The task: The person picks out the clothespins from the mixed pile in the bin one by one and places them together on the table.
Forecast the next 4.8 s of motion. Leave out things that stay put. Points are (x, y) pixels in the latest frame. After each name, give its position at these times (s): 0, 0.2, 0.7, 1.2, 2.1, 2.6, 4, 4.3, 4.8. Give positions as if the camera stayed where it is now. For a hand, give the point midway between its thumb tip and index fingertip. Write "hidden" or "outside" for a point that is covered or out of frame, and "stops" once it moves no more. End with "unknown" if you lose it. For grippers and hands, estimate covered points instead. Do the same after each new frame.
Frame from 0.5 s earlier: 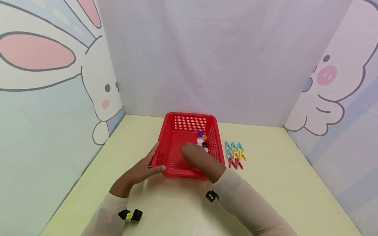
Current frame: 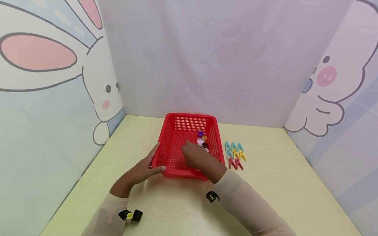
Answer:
right hand: (184, 162) (184, 161) (186, 164) (190, 164) (200, 152) (215, 147) (247, 162) (247, 165) (247, 167)

